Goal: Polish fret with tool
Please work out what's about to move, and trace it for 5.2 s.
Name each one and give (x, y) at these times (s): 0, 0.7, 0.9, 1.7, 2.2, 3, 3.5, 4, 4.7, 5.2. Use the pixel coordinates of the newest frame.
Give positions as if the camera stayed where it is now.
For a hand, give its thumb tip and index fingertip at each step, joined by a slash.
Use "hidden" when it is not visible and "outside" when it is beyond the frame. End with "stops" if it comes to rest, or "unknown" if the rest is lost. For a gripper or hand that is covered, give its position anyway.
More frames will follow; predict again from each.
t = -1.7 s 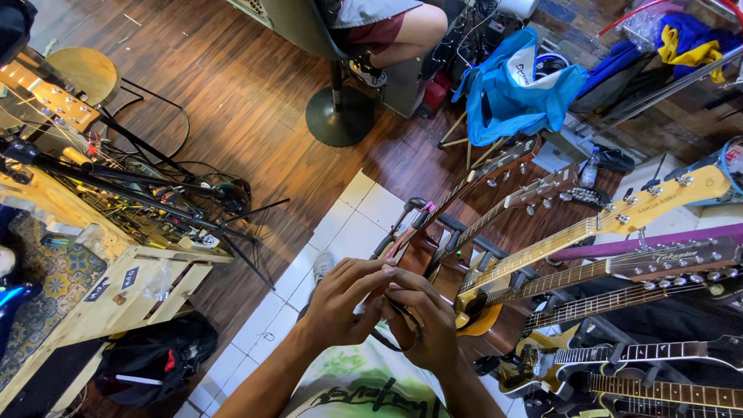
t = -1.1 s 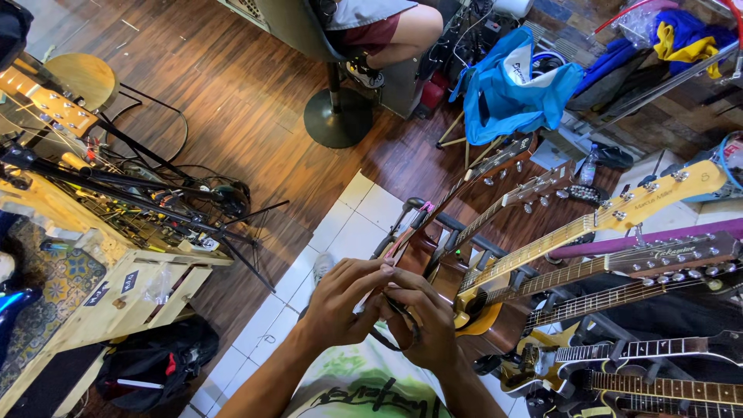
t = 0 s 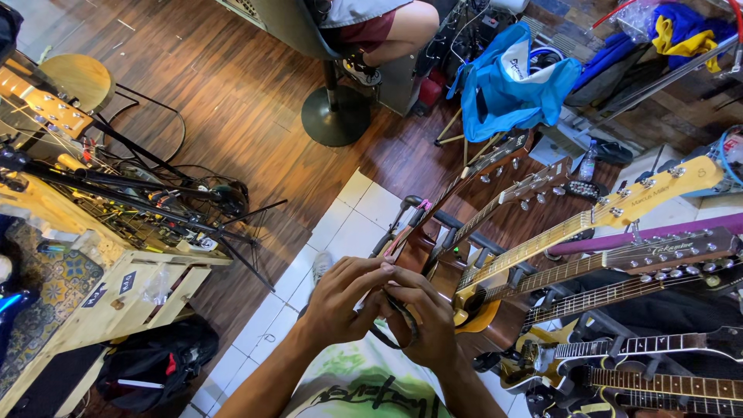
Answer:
gray ribbed belt loop: (392, 320) (394, 322) (389, 320) (387, 318) (377, 255) (346, 194) (348, 186) (346, 187) stops
left hand: (380, 291)/(393, 270) (380, 291)/(394, 272) (379, 290)/(394, 273) (376, 287)/(393, 270) (368, 242)/(377, 224) (339, 184)/(346, 177) (342, 176)/(349, 169) (340, 175)/(350, 168) (336, 181)/(347, 172) (335, 179)/(345, 174)
right hand: (385, 304)/(386, 290) (387, 304)/(389, 290) (384, 306)/(387, 290) (383, 305)/(386, 287) (370, 251)/(372, 240) (344, 194)/(343, 186) stops

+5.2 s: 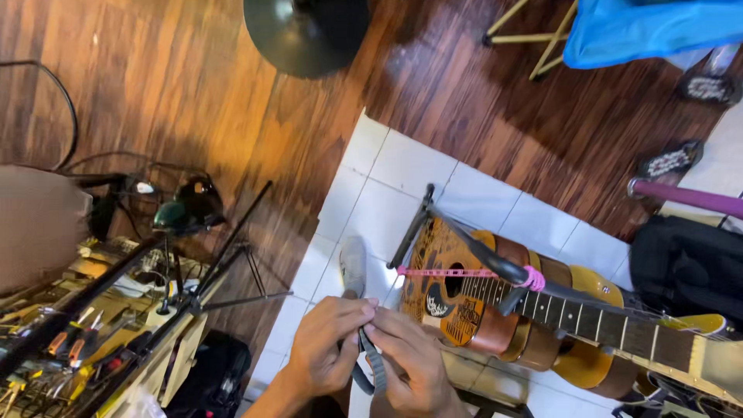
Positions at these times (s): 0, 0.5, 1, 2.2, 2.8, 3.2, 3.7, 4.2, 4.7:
gray ribbed belt loop: (370, 360) (371, 367) (335, 388) (287, 407) (253, 344) (270, 338) stops
left hand: (353, 329)/(370, 314) (354, 338)/(371, 325) (310, 359)/(320, 347) (262, 381)/(258, 372) (235, 332)/(226, 314) (255, 330)/(243, 308) (263, 333)/(249, 308) stops
right hand: (377, 354)/(366, 327) (374, 362)/(369, 338) (347, 380)/(338, 358) (297, 398)/(286, 378) (252, 339)/(242, 327) (269, 330)/(257, 322) stops

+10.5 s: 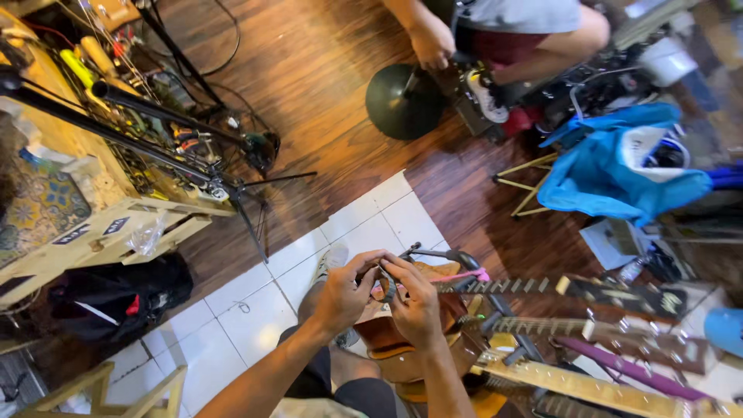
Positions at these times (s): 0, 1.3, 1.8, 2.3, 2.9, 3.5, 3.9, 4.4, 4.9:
gray ribbed belt loop: (387, 284) outside (461, 417) (458, 410) (445, 411) outside outside outside outside
left hand: (377, 270)/(386, 252) (448, 400)/(480, 391) (445, 376)/(466, 368) (447, 377)/(452, 370) (436, 381)/(446, 373) (440, 396)/(455, 390) (435, 402)/(455, 406) outside outside
right hand: (386, 282)/(382, 260) (479, 416)/(473, 395) outside/(470, 398) (474, 410)/(465, 388) (453, 407)/(455, 384) (439, 414)/(461, 384) outside/(459, 390) (428, 395)/(454, 387) (407, 394)/(426, 397)

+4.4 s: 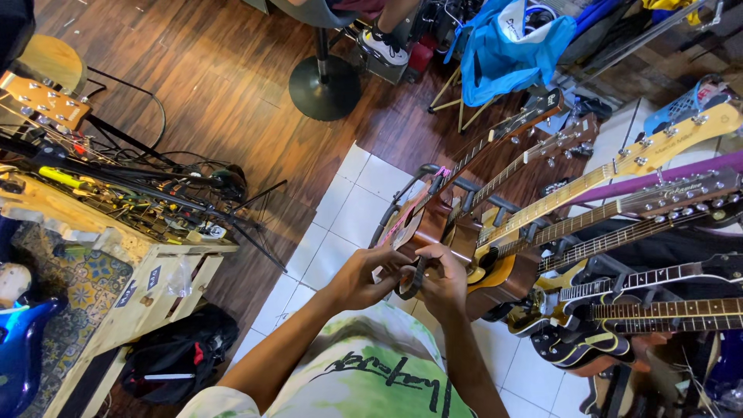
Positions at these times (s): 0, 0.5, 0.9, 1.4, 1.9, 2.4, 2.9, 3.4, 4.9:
gray ribbed belt loop: (411, 278) (394, 290) (381, 303) (376, 303) (377, 300) (377, 302) (379, 303) (379, 306) (386, 302)
left hand: (403, 272)/(416, 264) (393, 284)/(398, 276) (376, 282)/(378, 275) (371, 280)/(375, 274) (372, 277)/(374, 274) (375, 279)/(377, 277) stops
right hand: (403, 267)/(417, 253) (387, 272)/(400, 265) (371, 277)/(382, 276) (363, 277)/(371, 278) (365, 276)/(374, 275) (366, 277)/(375, 278) (367, 278)/(376, 279) (366, 281)/(374, 281) (375, 278)/(382, 279)

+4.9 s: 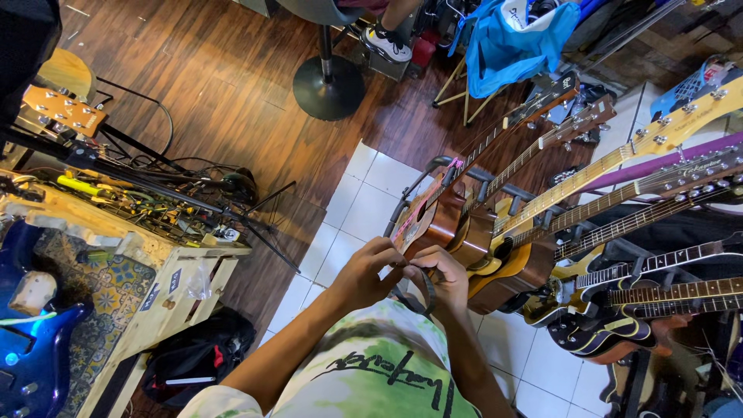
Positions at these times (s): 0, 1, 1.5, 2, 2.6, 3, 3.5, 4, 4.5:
gray ribbed belt loop: (416, 289) (423, 290) (421, 288) (437, 301) (440, 340) (448, 356) (465, 393) outside outside
left hand: (404, 267)/(407, 265) (410, 273)/(411, 272) (408, 271)/(410, 273) (425, 283)/(428, 281) (416, 319)/(421, 318) (422, 335)/(425, 337) (440, 372)/(441, 373) outside outside
right hand: (404, 266)/(411, 266) (410, 266)/(415, 267) (412, 266)/(414, 268) (429, 281)/(435, 282) (431, 319)/(432, 325) (435, 337)/(438, 340) (453, 373)/(451, 377) outside outside

